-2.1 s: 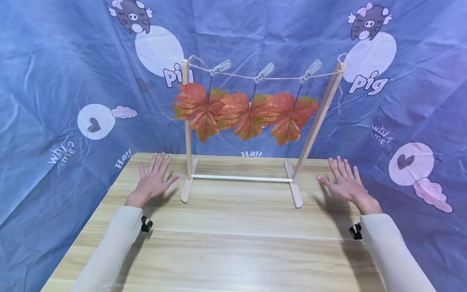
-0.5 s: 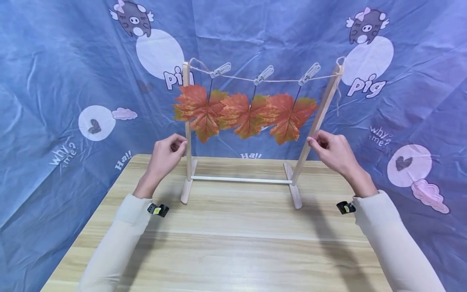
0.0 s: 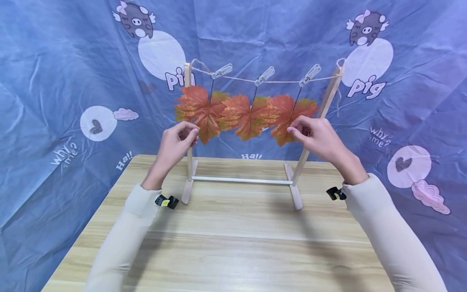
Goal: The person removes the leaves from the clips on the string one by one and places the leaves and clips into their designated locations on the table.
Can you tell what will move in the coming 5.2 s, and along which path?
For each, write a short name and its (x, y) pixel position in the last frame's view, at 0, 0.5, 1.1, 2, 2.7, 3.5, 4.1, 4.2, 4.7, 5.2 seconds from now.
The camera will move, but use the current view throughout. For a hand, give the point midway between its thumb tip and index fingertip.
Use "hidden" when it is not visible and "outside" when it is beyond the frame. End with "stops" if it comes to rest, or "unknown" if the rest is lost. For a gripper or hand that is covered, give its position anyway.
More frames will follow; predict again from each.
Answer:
orange maple leaf: (204, 113) (204, 113) (204, 113) (211, 115) (217, 120) (213, 122) (211, 127) (211, 129) (204, 133) (200, 145)
gray clothespin: (222, 71) (222, 71) (222, 71) (222, 71) (223, 72) (225, 64) (238, 55) (240, 55) (252, 57) (262, 66)
left hand: (201, 130) (205, 111) (209, 89) (218, 77) (219, 81) (216, 83) (209, 88) (208, 90) (195, 94) (192, 107)
right hand: (295, 132) (272, 113) (250, 88) (231, 62) (229, 63) (234, 54) (245, 49) (247, 49) (258, 51) (269, 60)

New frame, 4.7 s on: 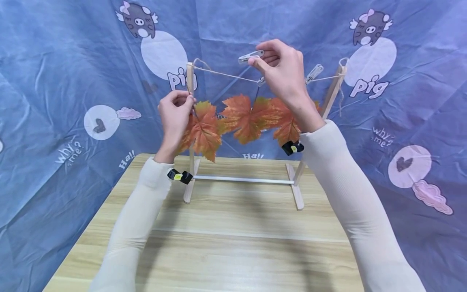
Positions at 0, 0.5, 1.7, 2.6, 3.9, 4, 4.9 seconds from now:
orange maple leaf: (202, 131) (198, 143) (205, 162) (215, 180) (226, 199) (227, 200) (229, 208)
gray clothespin: (250, 58) (260, 66) (285, 91) (302, 115) (327, 150) (328, 154) (318, 182)
left hand: (195, 93) (193, 105) (201, 131) (209, 151) (216, 174) (216, 176) (216, 191)
right hand: (256, 51) (267, 61) (294, 87) (312, 113) (334, 152) (335, 156) (325, 185)

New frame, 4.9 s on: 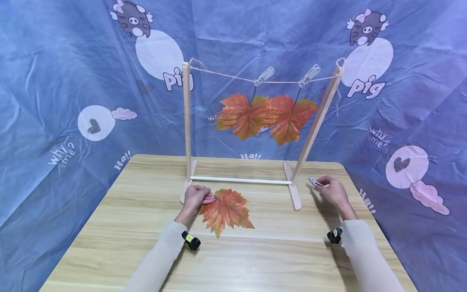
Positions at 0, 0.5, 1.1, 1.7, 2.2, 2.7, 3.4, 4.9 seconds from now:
left hand: (213, 192) (212, 194) (211, 193) (211, 189) (215, 176) (222, 162) (231, 139) (255, 86)
right hand: (322, 185) (322, 189) (324, 187) (325, 169) (313, 154) (304, 145) (293, 123) (274, 62)

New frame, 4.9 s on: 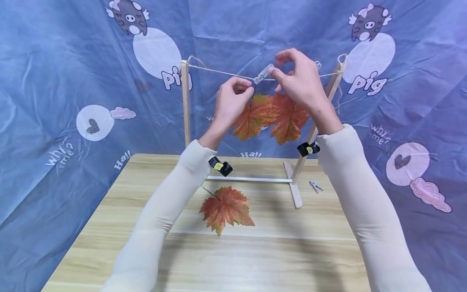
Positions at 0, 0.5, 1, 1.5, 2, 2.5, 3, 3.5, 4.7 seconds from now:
orange maple leaf: (250, 118) (250, 115) (252, 117) (253, 119) (254, 124) (250, 128) (247, 129) (240, 132) (233, 155)
gray clothespin: (264, 74) (263, 75) (264, 75) (264, 77) (266, 74) (272, 68) (276, 68) (283, 73) (310, 98)
left hand: (257, 84) (260, 83) (262, 84) (263, 86) (263, 88) (258, 87) (252, 89) (243, 94) (230, 122)
right hand: (277, 60) (268, 63) (271, 66) (273, 71) (279, 65) (285, 58) (288, 60) (293, 62) (316, 98)

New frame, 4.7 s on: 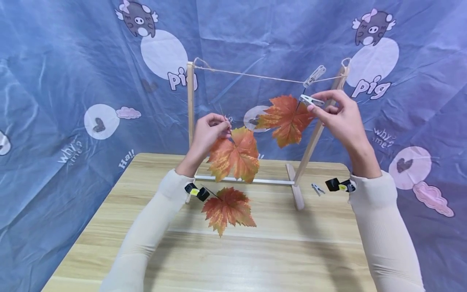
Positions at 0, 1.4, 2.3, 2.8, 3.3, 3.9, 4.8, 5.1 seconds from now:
orange maple leaf: (234, 154) (238, 183) (236, 197) (236, 204) (237, 211) stops
gray clothespin: (312, 101) (327, 144) (324, 160) (327, 170) (326, 177) (328, 184) (327, 187) (327, 188)
left hand: (232, 122) (235, 152) (232, 168) (233, 177) (232, 187) (230, 194) (225, 187) (222, 180)
right hand: (316, 101) (333, 145) (333, 162) (333, 172) (333, 180) (336, 187) (340, 187) (338, 182)

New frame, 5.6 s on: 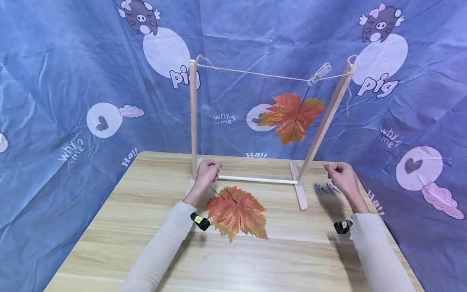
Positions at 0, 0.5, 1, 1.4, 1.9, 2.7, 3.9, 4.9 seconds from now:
orange maple leaf: (293, 116) (293, 116) (293, 116) (293, 116) (293, 116) (293, 116) (302, 121) (305, 121)
left hand: (225, 167) (232, 153) (245, 142) (256, 130) (277, 112) (303, 88) (320, 85) (319, 79)
right hand: (335, 170) (329, 155) (327, 134) (327, 120) (329, 98) (341, 59) (329, 63) (338, 55)

